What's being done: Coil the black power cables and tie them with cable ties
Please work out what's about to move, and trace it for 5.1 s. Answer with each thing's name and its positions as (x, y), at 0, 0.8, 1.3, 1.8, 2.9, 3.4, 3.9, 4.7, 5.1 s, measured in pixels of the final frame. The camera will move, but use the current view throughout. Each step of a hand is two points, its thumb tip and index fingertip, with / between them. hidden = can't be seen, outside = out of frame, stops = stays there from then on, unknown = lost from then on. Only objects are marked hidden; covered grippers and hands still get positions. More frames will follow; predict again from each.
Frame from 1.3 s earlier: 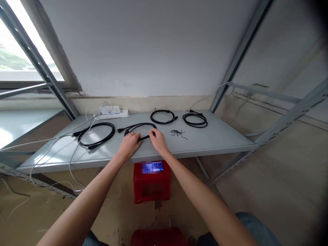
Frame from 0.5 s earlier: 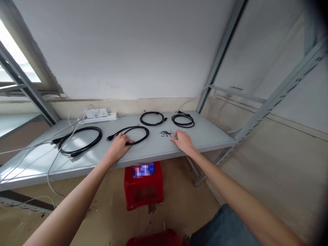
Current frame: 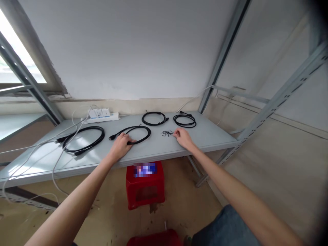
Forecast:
coiled black power cable: (136, 135) (131, 135) (133, 133) (134, 134) (131, 135) (129, 134) (128, 125) (130, 127) (131, 129)
black cable tie: (173, 133) (143, 135) (141, 136) hidden (139, 138) (137, 136) (137, 130) (138, 132) (139, 135)
left hand: (135, 141)/(133, 146) (141, 146)/(132, 148) (138, 143)/(140, 142) (140, 142)/(138, 143) (138, 141)/(139, 139) (136, 139)/(138, 137) (136, 135)/(137, 138) stops
right hand: (174, 134)/(175, 135) (144, 134)/(142, 137) (145, 135)/(141, 135) (142, 138)/(139, 139) (140, 138)/(137, 138) (140, 136)/(135, 136) (141, 133)/(135, 131) (140, 136)/(138, 136) (140, 135)/(139, 137)

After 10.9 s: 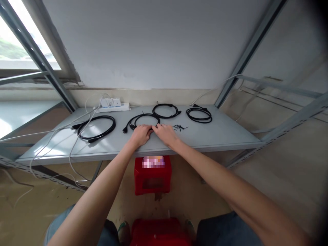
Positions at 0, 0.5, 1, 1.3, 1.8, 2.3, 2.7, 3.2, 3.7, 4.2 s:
right hand: (159, 130)/(154, 129) (156, 131)/(153, 130) (156, 129)/(154, 128) (156, 128)/(156, 129) (155, 128)/(155, 130) (158, 129)/(155, 132) (155, 130)/(154, 129) (155, 131)/(154, 131) (156, 132)/(157, 135) (155, 129)/(155, 132)

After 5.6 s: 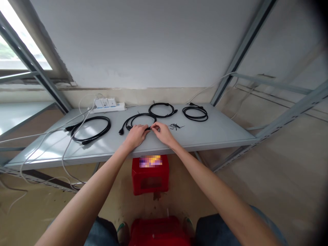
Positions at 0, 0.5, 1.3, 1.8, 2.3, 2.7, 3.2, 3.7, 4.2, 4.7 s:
coiled black power cable: (141, 122) (141, 122) (141, 122) (141, 122) (141, 121) (141, 122) (141, 123) (141, 123) (139, 123) (134, 115)
left hand: (149, 130)/(147, 132) (149, 130)/(147, 132) (148, 130)/(147, 132) (149, 130)/(148, 132) (149, 130)/(148, 131) (148, 129)/(148, 132) (147, 132)/(148, 133) (149, 132)/(148, 134) (148, 130)/(148, 131) (134, 122)/(136, 123)
right hand: (153, 129)/(151, 129) (152, 130)/(150, 130) (152, 130)/(148, 130) (153, 128)/(149, 129) (153, 129)/(151, 131) (152, 129)/(149, 130) (152, 130)/(152, 132) (153, 129)/(152, 134) (156, 119)/(156, 130) (152, 127)/(152, 131)

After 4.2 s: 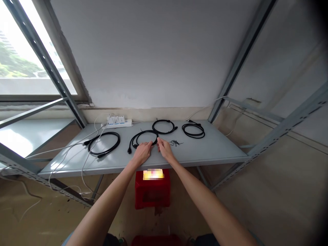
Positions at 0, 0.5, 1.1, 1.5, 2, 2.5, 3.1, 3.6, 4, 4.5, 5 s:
coiled black power cable: (145, 139) (140, 131) (143, 129) stops
coiled black power cable: (193, 130) (193, 130) (193, 130) (193, 130) (192, 130) (197, 126) (149, 123) (149, 134) (147, 138) (146, 138) (145, 140)
left hand: (151, 146)/(152, 147) (140, 139)/(141, 138) (144, 143)/(145, 134) (147, 146)/(146, 138) (148, 145)/(146, 140) (147, 144)/(146, 140) (147, 144)/(146, 140) (141, 144)/(143, 142) (139, 140)/(137, 135) (139, 141)/(139, 137) (137, 138)/(137, 139)
right hand: (158, 138)/(159, 147) (155, 144)/(155, 147) (156, 144)/(155, 146) (156, 144)/(154, 144) (192, 138)/(189, 132) (190, 121)/(190, 123) (147, 136)/(148, 137) (148, 142)/(150, 145) (151, 140)/(151, 143) (157, 138)/(156, 131) (156, 139)/(153, 130)

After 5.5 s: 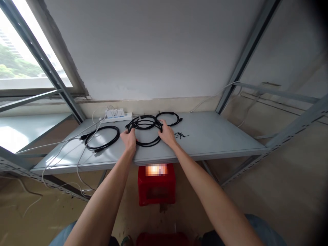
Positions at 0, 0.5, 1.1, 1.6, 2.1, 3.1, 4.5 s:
coiled black power cable: (147, 133) (146, 133) (147, 133) (147, 138) (142, 136) (140, 132) (142, 133)
left hand: (133, 129)/(133, 133) (135, 130)/(135, 130) (136, 131)/(136, 130) (137, 133)/(136, 129) (155, 141)/(152, 141) (151, 136)/(150, 136) (152, 137)/(151, 138)
right hand: (160, 131)/(159, 121) (161, 132)/(159, 124) (161, 131)/(158, 123) (159, 129)/(155, 127) (164, 128)/(160, 128) (179, 131)/(181, 133) (182, 126)/(186, 129)

